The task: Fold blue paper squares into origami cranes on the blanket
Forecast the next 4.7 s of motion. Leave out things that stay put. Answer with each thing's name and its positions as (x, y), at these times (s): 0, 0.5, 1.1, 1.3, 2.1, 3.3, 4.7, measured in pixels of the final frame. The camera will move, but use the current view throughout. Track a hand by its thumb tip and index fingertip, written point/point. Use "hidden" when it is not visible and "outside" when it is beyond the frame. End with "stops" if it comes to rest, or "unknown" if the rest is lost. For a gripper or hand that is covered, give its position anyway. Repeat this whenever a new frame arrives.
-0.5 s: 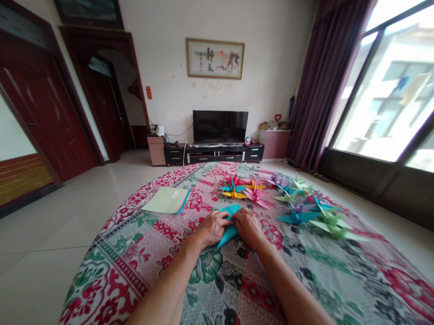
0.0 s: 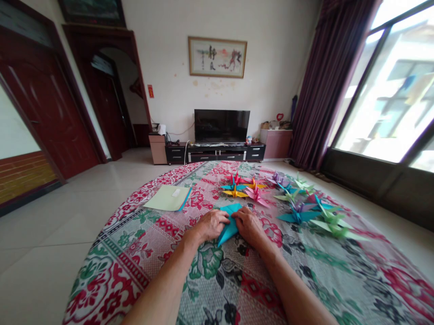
left hand: (223, 224)/(231, 226) (220, 231)/(227, 234) (216, 246)/(218, 248) (214, 248)/(215, 251) (214, 252)/(212, 251) (229, 240)/(218, 241) (223, 240)/(213, 239)
right hand: (237, 216)/(231, 217) (232, 220)/(231, 217) (230, 224)/(231, 217) stops

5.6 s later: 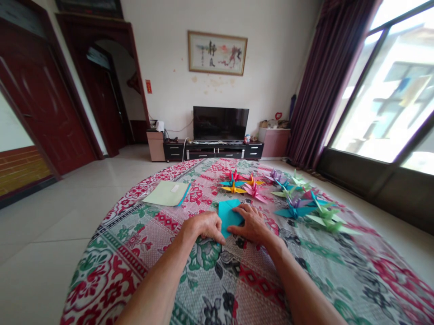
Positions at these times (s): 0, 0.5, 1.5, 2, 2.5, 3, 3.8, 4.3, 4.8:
folded blue origami paper: (229, 215) (230, 216) (223, 223) (223, 224) (225, 216) (220, 204) (221, 198) (220, 203) (223, 211)
left hand: (223, 245)/(217, 238) (223, 245)/(217, 239) (212, 216)/(225, 200) (216, 213)/(223, 207) (213, 201)/(216, 201) (207, 196)/(209, 195) (219, 203)/(223, 202) (209, 197)/(211, 199) (212, 212)/(219, 212)
right hand: (229, 229)/(232, 210) (247, 210)/(242, 209) (229, 216)/(224, 201) (231, 216)/(225, 202) (232, 210)/(233, 195) (232, 206)/(240, 192) (228, 213)/(226, 195) (229, 220)/(219, 216) (242, 225)/(231, 222)

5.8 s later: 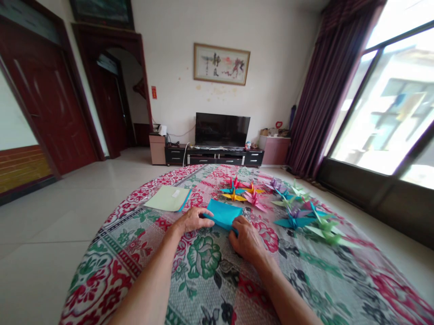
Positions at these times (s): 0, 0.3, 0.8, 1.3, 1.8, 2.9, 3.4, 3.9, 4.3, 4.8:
left hand: (213, 223)/(213, 217) (214, 215)/(208, 220) (216, 215)/(216, 208) (222, 220)/(218, 221) (223, 224)/(219, 219) (220, 220)/(219, 215) (221, 224)/(218, 213) (221, 224)/(218, 212) (219, 219)/(219, 213) (218, 224)/(218, 213)
right hand: (234, 231)/(233, 234) (228, 230)/(231, 233) (227, 228)/(230, 237) (228, 228)/(230, 236) (237, 234)/(233, 231) (234, 234)/(230, 228) (231, 236)/(231, 229) (230, 236)/(231, 229) (230, 237)/(228, 234) (233, 239)/(226, 237)

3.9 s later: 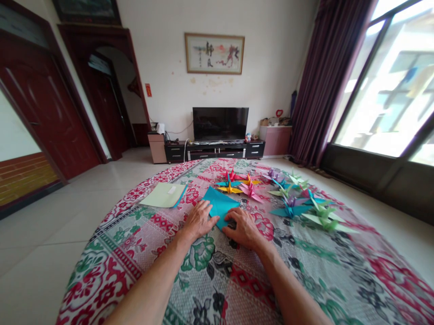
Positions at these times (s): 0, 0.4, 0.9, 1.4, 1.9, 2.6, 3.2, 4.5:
right hand: (225, 228)/(225, 221) (224, 229)/(222, 226) (228, 231)/(221, 229) (231, 233)/(222, 231) (231, 233)/(223, 233) (233, 234)/(224, 235) (237, 233)/(218, 227) (237, 231)/(219, 220)

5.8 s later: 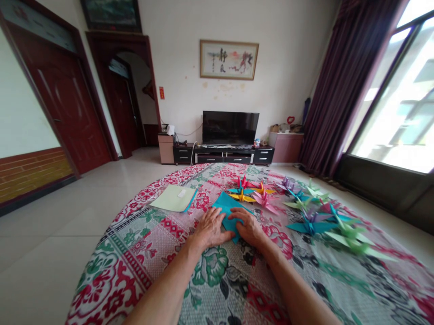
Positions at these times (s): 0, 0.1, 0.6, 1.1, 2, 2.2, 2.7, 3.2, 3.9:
left hand: (233, 234)/(227, 214) (234, 234)/(227, 214) (234, 236)/(226, 213) (235, 242)/(226, 214) (226, 223)/(226, 214) (225, 223)/(225, 213) (221, 218)/(222, 211) (215, 209)/(218, 208) (215, 204)/(216, 200)
right hand: (240, 223)/(227, 219) (240, 226)/(227, 225) (230, 226)/(227, 226) (230, 232)/(227, 225) (230, 236)/(227, 225) (230, 237)/(227, 226) (230, 237)/(228, 225) (230, 237)/(228, 225) (232, 229)/(229, 222)

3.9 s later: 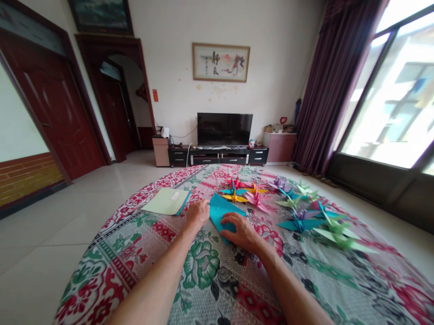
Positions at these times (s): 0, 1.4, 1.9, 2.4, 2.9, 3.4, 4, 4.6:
folded blue origami paper: (223, 212) (224, 225) (225, 221) (223, 216) (224, 217) (227, 214) (228, 216) (230, 222)
left hand: (208, 205)/(209, 202) (214, 218)/(220, 216) (218, 223)/(222, 221) (218, 214)/(216, 202) (222, 209)/(219, 213) (226, 209)/(226, 209) (226, 210)/(226, 212) (222, 219)/(227, 217)
right hand: (224, 230)/(221, 222) (241, 233)/(233, 231) (235, 221)/(239, 230) (232, 215)/(234, 212) (232, 213)/(229, 210) (232, 210)/(231, 211) (232, 210)/(230, 211) (229, 214)/(232, 218)

